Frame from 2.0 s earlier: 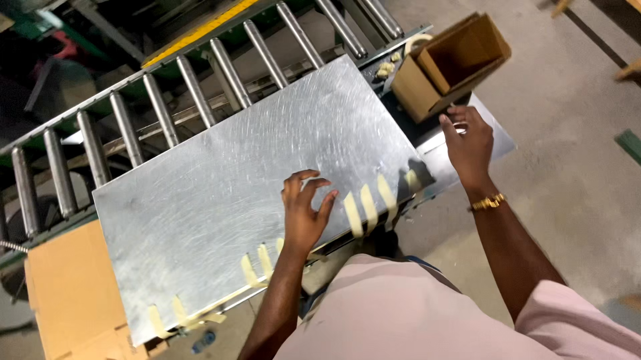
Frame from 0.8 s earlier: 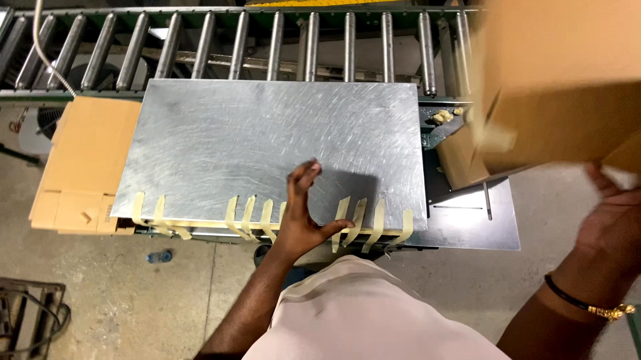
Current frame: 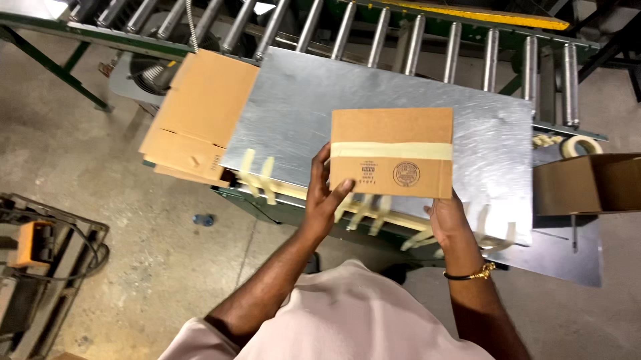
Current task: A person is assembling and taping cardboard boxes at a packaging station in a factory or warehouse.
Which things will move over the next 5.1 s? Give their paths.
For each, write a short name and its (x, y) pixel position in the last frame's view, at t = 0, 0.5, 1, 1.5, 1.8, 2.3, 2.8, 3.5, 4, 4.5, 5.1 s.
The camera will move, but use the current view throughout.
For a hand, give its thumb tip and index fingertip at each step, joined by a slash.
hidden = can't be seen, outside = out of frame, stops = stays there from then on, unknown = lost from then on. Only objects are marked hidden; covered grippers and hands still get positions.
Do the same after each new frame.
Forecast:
small brown cardboard box: (392, 152) (347, 137) (340, 131) (340, 127) (341, 126) (341, 126) (341, 126) (300, 94) (304, 102) stops
masking tape strip: (392, 150) (340, 136) (326, 122) (335, 115) (335, 114) (334, 115) (324, 114) (334, 130) (354, 167) (355, 237) (353, 265)
left hand: (349, 184)/(332, 141) (312, 154)/(297, 125) (322, 143)/(307, 123) (311, 128)/(312, 128) (310, 126)/(309, 129) (307, 123)/(307, 127) (309, 114)/(301, 115) (373, 60)/(372, 25) (392, 178)/(434, 151) (377, 217)/(401, 214) (361, 296)/(381, 285)
right hand: (435, 179)/(432, 167) (381, 143)/(393, 124) (343, 129)/(362, 101) (333, 123)/(363, 94) (332, 122)/(362, 94) (333, 123)/(361, 94) (325, 129)/(344, 93) (325, 143)/(328, 129) (371, 191)/(377, 173) (361, 252)/(364, 245) (344, 282)/(349, 267)

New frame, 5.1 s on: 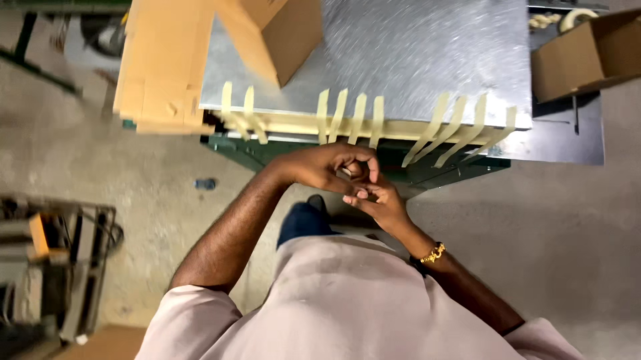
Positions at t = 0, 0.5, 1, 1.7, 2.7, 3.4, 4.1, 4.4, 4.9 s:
small brown cardboard box: (272, 32) (272, 32) (272, 32) outside outside (147, 7) (93, 30) (117, 30) (148, 41)
masking tape strip: (353, 174) (283, 172) (272, 133) (260, 105) stops
left hand: (363, 195)/(381, 180) (270, 132)/(277, 115) (274, 104)/(270, 93) (267, 35)/outside (268, 65)/(263, 32) outside (130, 78)/(125, 81) (176, 92)/(169, 112) (196, 91)/(204, 71)
right hand: (348, 200)/(351, 186) (289, 181)/(290, 164) (275, 154)/(283, 144) (297, 64)/(299, 66) (309, 25)/(306, 36) outside (212, 4)/outside (242, 24)/(254, 6) (313, 48)/(330, 44)

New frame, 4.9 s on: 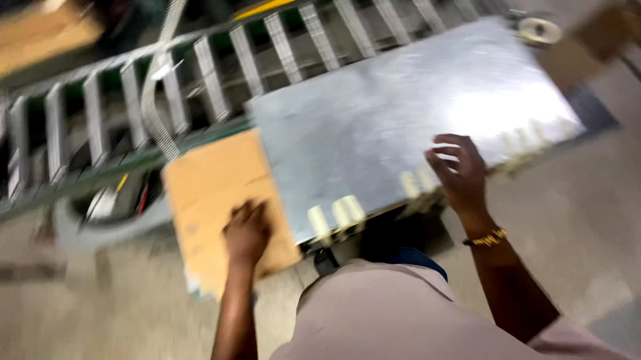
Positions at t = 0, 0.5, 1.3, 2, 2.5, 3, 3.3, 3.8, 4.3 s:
small brown cardboard box: (225, 205) (212, 205) stops
tan cardboard box: (589, 48) (589, 48) (597, 31) (429, 127) (406, 120) (380, 119) (378, 114) (350, 111) (346, 117)
masking tape strip: hidden hidden hidden (440, 127) (417, 109) (387, 105) (382, 101) (362, 99) (364, 128)
left hand: (265, 225)/(265, 203) (375, 193)/(369, 180) (453, 178)/(445, 175) (450, 133)/(388, 112) (379, 119)/(359, 101) (463, 104)/(442, 87) (449, 124)/(450, 113) (342, 156)/(337, 155) (369, 142)/(381, 151)
right hand: (429, 151)/(439, 141) (579, 115)/(584, 112) (627, 34)/(628, 35) (483, 95)/(472, 89) (480, 84)/(449, 74) (437, 140)/(447, 81) (457, 123)/(453, 90) (401, 82)/(377, 79) (334, 119)/(305, 106)

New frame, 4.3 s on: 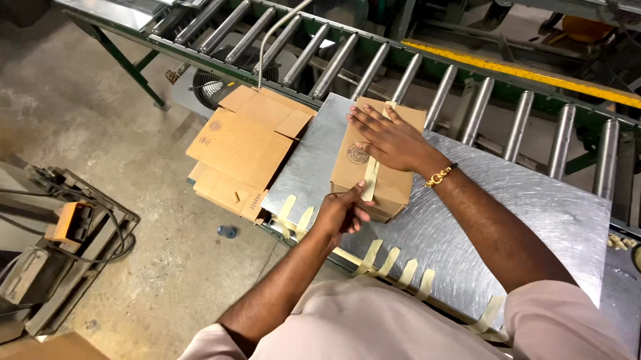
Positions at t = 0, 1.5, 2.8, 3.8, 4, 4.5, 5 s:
tan cardboard box: (379, 158) (388, 148) (310, 181) (311, 194) stops
masking tape strip: (373, 172) (428, 90) (268, 209) (322, 277) (326, 269) (339, 268) (342, 265)
left hand: (363, 183)/(372, 202) (441, 33)/(428, 59) (223, 200)/(237, 195) (342, 235)/(345, 223) (348, 232)/(354, 218) (356, 236)/(358, 227) (360, 235)/(364, 226)
right hand: (356, 146)/(347, 119) (353, 216)/(347, 184) (345, 176)/(362, 163) (317, 286)/(313, 271) (320, 278)/(316, 263) (331, 283)/(326, 268) (335, 281)/(330, 268)

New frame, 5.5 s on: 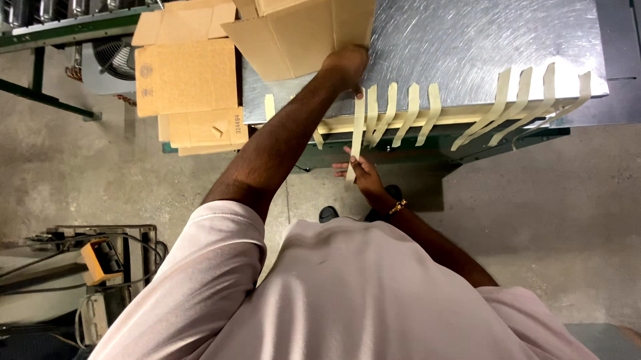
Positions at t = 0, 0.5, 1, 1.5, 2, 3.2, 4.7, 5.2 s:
masking tape strip: (357, 136) (355, 140) (362, 112) (361, 137) (361, 137) (354, 140) (354, 114) (354, 112)
left hand: (356, 101)/(360, 72) (355, 98)/(361, 53) (376, 133)/(365, 135) (355, 130)/(360, 133) (360, 146)/(359, 130) (357, 118)/(359, 119) (362, 102)/(340, 89) (362, 99)/(339, 91)
right hand: (351, 158)/(346, 146) (350, 163)/(339, 157) (363, 165)/(358, 162) (358, 162)/(346, 160) (356, 165)/(342, 165) (342, 183)/(331, 182) (359, 207)/(352, 202) (409, 137)/(403, 140)

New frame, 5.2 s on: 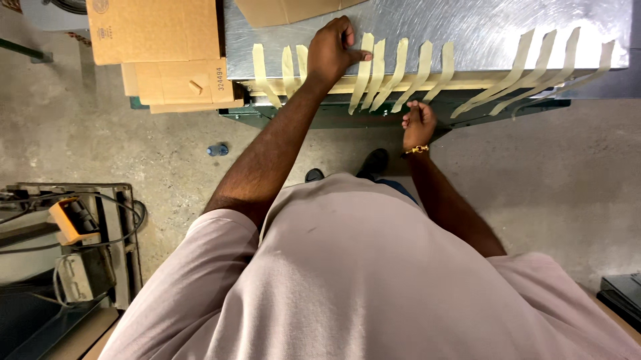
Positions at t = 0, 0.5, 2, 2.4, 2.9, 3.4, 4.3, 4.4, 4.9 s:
tan cardboard box: (292, 10) (292, 10) (292, 10) (292, 10) (292, 10) (292, 10) (292, 10) outside outside
masking tape strip: (421, 75) (421, 75) (387, 94) (333, 108) (328, 119) (324, 107) (318, 80) stops
left hand: (372, 58)/(348, 46) (369, 44)/(347, 47) (382, 58)/(384, 57) (321, 73)/(313, 101) (333, 90)/(331, 83) (322, 69)/(318, 64) outside outside outside
right hand: (415, 103)/(408, 106) (440, 108)/(433, 107) (379, 127)/(381, 126) (324, 128)/(329, 125) (314, 136)/(319, 130) (317, 126)/(323, 114) (394, 35)/(397, 31) outside outside

